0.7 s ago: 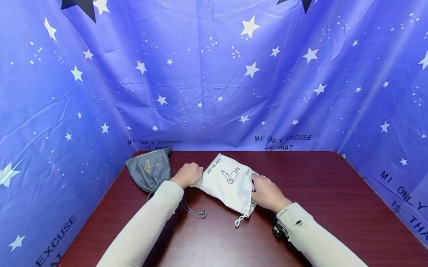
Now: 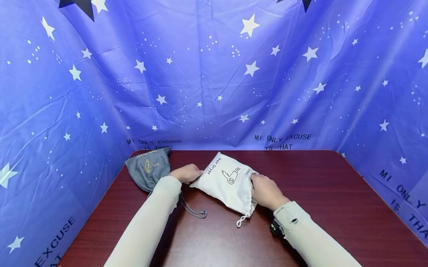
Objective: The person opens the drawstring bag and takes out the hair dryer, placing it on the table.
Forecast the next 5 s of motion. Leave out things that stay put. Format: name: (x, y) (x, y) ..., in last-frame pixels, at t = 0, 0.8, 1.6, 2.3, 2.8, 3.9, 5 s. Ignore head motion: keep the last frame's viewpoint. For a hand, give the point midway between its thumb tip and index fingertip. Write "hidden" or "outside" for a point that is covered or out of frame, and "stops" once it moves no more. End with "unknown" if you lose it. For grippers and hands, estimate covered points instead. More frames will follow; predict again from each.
pink hair dryer with black cord: hidden hidden hidden hidden (261, 185) (268, 189) (271, 190)
right hand: (258, 186) (259, 184) (262, 184) (265, 181) (266, 185) (274, 190) (281, 193)

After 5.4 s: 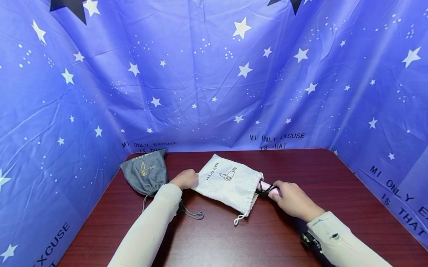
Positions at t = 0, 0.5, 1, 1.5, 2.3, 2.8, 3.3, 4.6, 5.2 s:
right hand: (277, 192) (274, 193) (270, 195) (271, 195) (274, 195) (277, 196) (279, 196) (286, 199) (288, 200)

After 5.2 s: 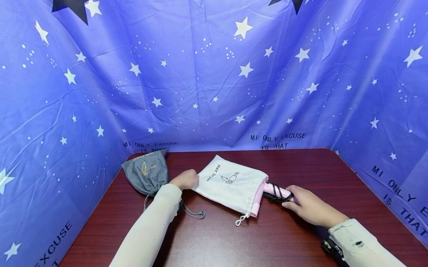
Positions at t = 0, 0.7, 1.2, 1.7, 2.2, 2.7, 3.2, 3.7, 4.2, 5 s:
pink hair dryer with black cord: (269, 192) (269, 194) (269, 195) (270, 195) (269, 195) (269, 196) (270, 197) (270, 198) (274, 199) (280, 198)
right hand: (289, 200) (292, 201) (293, 203) (294, 203) (295, 204) (295, 203) (297, 204) (296, 205) (302, 207) (309, 209)

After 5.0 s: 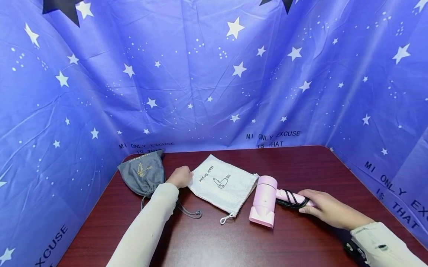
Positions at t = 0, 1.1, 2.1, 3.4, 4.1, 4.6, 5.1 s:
pink hair dryer with black cord: (275, 196) (284, 187) (302, 170) (316, 157) stops
right hand: (303, 205) (314, 199) (327, 189) (338, 177) (339, 174) (339, 171) (341, 170)

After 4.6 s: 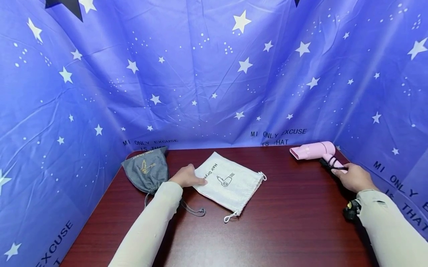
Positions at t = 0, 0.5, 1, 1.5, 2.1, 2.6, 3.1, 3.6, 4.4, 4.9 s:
white drawstring bag: (227, 182) (227, 182) (227, 182) (227, 182) (227, 182) (227, 182) (232, 183) (237, 185) (248, 187) (256, 188)
left hand: (205, 176) (204, 173) (209, 176) (217, 181) (221, 186) (221, 186) (226, 186) (231, 187) (243, 187) (249, 188)
right hand: (347, 171) (349, 170) (314, 162) (267, 176) (239, 190) (240, 196) (245, 199) (250, 200) (262, 201) (269, 202)

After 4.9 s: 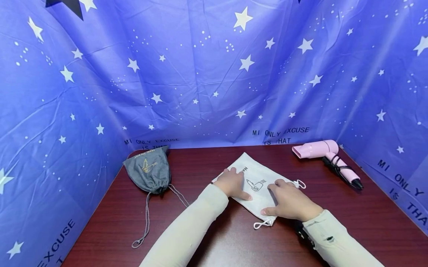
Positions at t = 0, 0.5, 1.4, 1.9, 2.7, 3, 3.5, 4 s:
white drawstring bag: (257, 187) (266, 189) (278, 189) (283, 188) (288, 187) (291, 186) (295, 185) (298, 184)
left hand: (251, 187) (260, 189) (272, 191) (267, 191) (258, 190) (259, 188) stops
right hand: (271, 201) (281, 203) (292, 205) (298, 203) (304, 202) (306, 201) (310, 200) (314, 199)

